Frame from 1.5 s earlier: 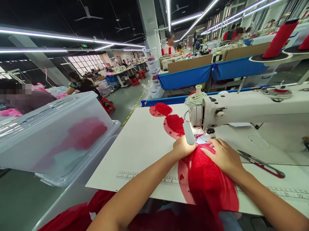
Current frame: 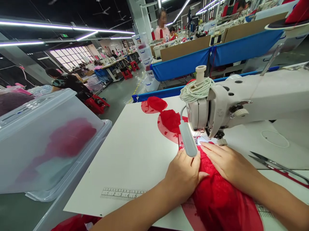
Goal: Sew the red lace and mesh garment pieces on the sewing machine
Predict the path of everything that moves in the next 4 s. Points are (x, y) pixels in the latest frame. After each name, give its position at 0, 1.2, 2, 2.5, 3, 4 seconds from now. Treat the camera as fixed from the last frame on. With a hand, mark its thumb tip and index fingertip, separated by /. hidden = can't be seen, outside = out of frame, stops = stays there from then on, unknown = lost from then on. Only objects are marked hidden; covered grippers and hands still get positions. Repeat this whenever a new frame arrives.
right hand: (213, 156)/(199, 150) (213, 152)/(198, 144) (214, 150)/(199, 144) (213, 149)/(199, 143) (212, 153)/(199, 149) (220, 155)/(200, 149)

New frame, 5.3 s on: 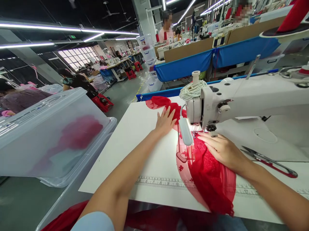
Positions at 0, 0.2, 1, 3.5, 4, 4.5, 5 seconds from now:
red lace and mesh garment piece: (208, 172) (208, 171) (206, 165) (208, 162) (206, 166) stops
right hand: (209, 141)/(196, 139) (206, 142)/(200, 144) (233, 177)/(207, 166) unknown

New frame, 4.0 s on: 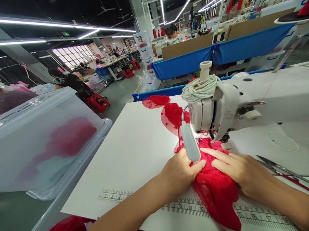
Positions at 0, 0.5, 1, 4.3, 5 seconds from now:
red lace and mesh garment piece: (215, 182) (214, 182) (214, 180) (214, 156) (222, 152)
left hand: (200, 165)/(200, 163) (195, 165)/(202, 161) (195, 163)/(202, 161) (193, 150)/(193, 154) (210, 167)/(195, 154)
right hand: (223, 170)/(213, 171) (222, 167)/(214, 169) (222, 168)/(215, 169) (219, 155)/(224, 161) (239, 162)/(239, 161)

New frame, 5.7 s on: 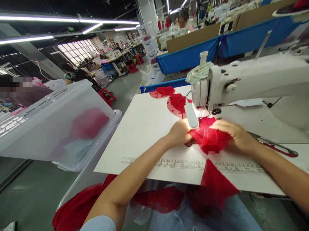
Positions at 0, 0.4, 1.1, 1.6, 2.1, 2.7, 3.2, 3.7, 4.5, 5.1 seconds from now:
red lace and mesh garment piece: (209, 135) (208, 140) (209, 142) (209, 141) (208, 140) stops
left hand: (191, 134)/(190, 137) (196, 135)/(196, 140) (194, 141)/(203, 135) (195, 139)/(203, 133) (193, 135)/(200, 130) (193, 135)/(200, 130) (197, 144)/(197, 140) (211, 155)/(199, 134) (209, 154)/(201, 132) (207, 153)/(200, 132)
right hand: (213, 138)/(211, 135) (215, 137)/(216, 144) (214, 136)/(218, 143) (215, 135)/(217, 142) (217, 135)/(211, 138) (218, 135)/(208, 134) (215, 135)/(211, 140) (212, 136)/(211, 140) (215, 133)/(211, 137) (217, 135)/(207, 135)

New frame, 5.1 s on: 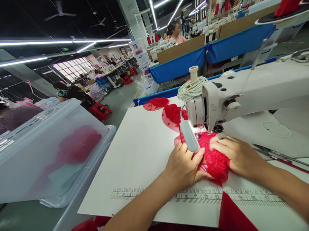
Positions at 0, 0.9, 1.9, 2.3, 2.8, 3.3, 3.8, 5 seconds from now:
red lace and mesh garment piece: (212, 158) (216, 143) (214, 149) (210, 154) (210, 155) (210, 155) stops
left hand: (216, 179)/(202, 149) (194, 145)/(189, 147) (194, 150)/(192, 158) (196, 152)/(197, 157) (217, 174)/(200, 157) (218, 180)/(201, 155) (219, 181)/(201, 155) (217, 177)/(201, 148)
right hand: (223, 152)/(211, 153) (231, 143)/(221, 137) (229, 149)/(211, 144) (223, 153)/(218, 160) (220, 153)/(214, 159) (224, 152)/(213, 158) (225, 153)/(215, 157) (232, 153)/(215, 152)

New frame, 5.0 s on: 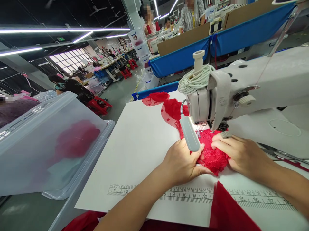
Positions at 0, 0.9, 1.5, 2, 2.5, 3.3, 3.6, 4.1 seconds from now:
red lace and mesh garment piece: (210, 151) (210, 151) (209, 145) (209, 142) (210, 143) (209, 146) (210, 149) (211, 150)
left hand: (217, 177)/(201, 146) (216, 176)/(202, 146) (192, 150)/(196, 155) (202, 147)/(195, 153) (200, 147)/(192, 154) (196, 152)/(195, 160) (200, 159)/(200, 163) (218, 185)/(206, 156)
right hand: (234, 152)/(216, 150) (228, 151)/(215, 149) (217, 151)/(211, 153) (217, 144)/(216, 147) (222, 144)/(212, 142) (232, 151)/(212, 143) (232, 153)/(214, 150) (236, 156)/(220, 155)

